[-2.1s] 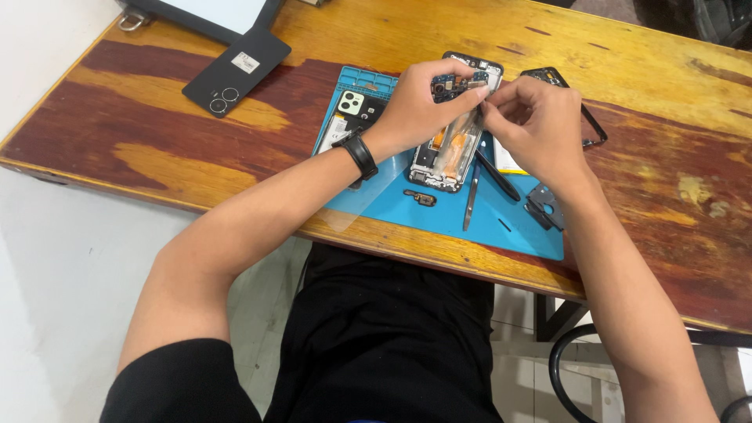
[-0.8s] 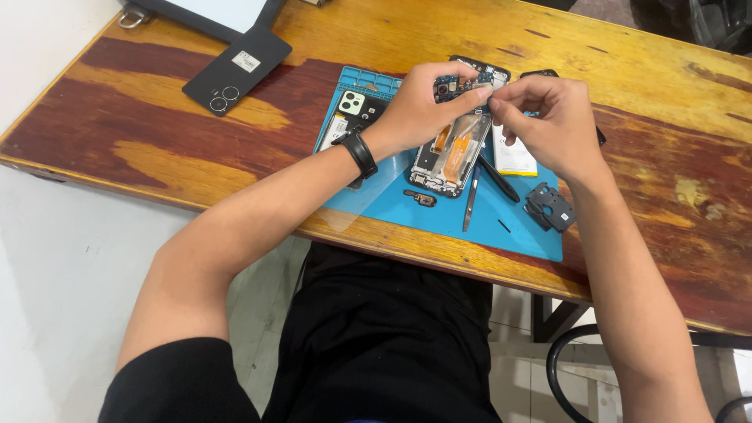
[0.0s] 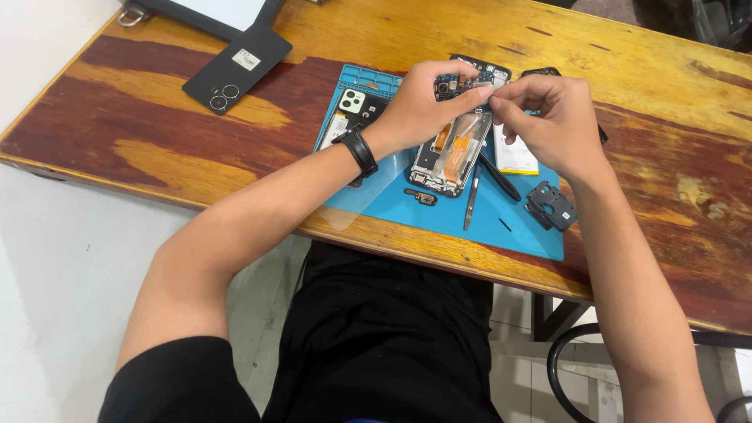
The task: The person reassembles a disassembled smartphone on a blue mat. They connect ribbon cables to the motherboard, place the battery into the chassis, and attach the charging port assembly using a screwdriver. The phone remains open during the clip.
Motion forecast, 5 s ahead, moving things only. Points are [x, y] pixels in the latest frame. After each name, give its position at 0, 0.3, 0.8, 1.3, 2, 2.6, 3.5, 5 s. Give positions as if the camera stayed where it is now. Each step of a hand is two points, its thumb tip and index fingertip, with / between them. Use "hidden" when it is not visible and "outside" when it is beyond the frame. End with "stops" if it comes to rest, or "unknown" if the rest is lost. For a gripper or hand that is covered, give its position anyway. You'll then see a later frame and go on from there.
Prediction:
blue phone motherboard: [464, 90] [465, 90] [464, 91] [465, 93] [464, 94] [465, 97] [477, 100] [477, 88]
left hand: [487, 95]/[482, 83] [485, 95]/[481, 86] [486, 92]/[480, 88] [485, 95]/[482, 92] [484, 96]/[482, 96] [485, 98]/[487, 94] [465, 68]/[483, 54] [480, 105]/[487, 42]
right hand: [495, 102]/[491, 103] [495, 101]/[491, 105] [495, 102]/[491, 105] [494, 103]/[491, 107] [496, 102]/[491, 108] [498, 102]/[493, 111] [488, 100]/[506, 116] [500, 86]/[500, 118]

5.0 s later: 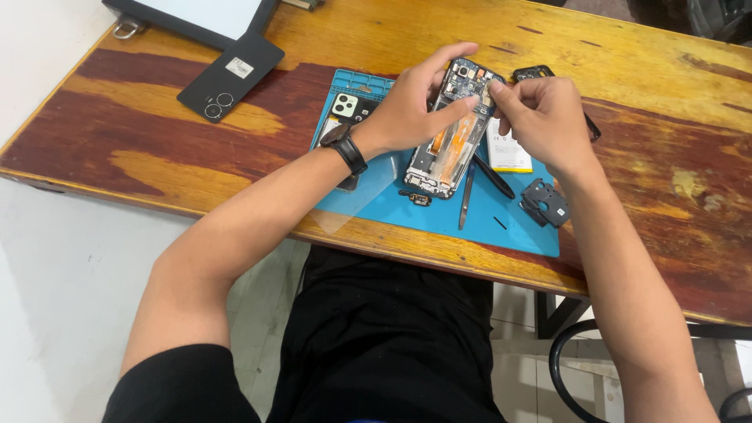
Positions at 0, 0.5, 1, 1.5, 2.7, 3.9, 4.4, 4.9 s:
left hand: [473, 105]/[478, 42] [461, 79]/[474, 54] [461, 76]/[471, 59] [470, 95]/[466, 60] [469, 110]/[479, 56] [464, 114]/[478, 61] [470, 131]/[473, 54] [473, 129]/[450, 93]
right hand: [493, 85]/[494, 117] [489, 86]/[498, 100] [469, 115]/[485, 70] [468, 116]/[491, 67] [481, 117]/[497, 73] [491, 109]/[493, 81] [489, 122]/[498, 80] [490, 126]/[495, 84]

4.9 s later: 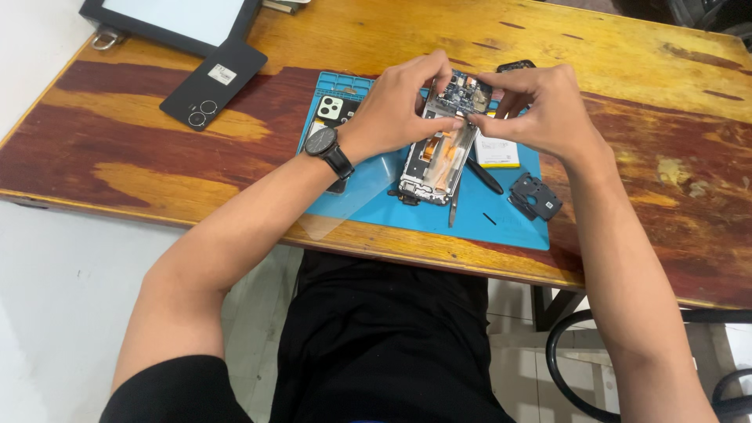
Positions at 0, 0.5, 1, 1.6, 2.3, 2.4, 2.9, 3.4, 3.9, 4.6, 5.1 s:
open phone chassis with orange ribbon cables: [445, 136] [444, 148] [441, 152] [439, 155] [442, 152] [441, 154] [440, 152] [440, 154] [441, 153] [443, 155] [442, 147]
blue phone motherboard: [464, 94] [467, 107] [462, 111] [466, 114] [458, 116] [456, 115] [468, 115] [463, 117] [461, 116] [457, 115] [456, 102]
left hand: [459, 125]/[434, 89] [451, 136]/[446, 125] [444, 137]/[447, 126] [430, 139]/[443, 134] [448, 145]/[449, 133] [449, 142]/[448, 122] [448, 142]/[453, 125] [449, 146]/[451, 136] [448, 145]/[452, 132] [456, 143]/[457, 120] [454, 103]/[460, 81]
right hand: [476, 121]/[479, 79] [472, 135]/[477, 91] [478, 136]/[487, 109] [474, 143]/[487, 119] [463, 139]/[466, 107] [461, 140]/[466, 103] [470, 142]/[479, 101] [472, 144]/[469, 104] [463, 137]/[461, 110] [468, 127]/[468, 98] [482, 86]/[467, 73]

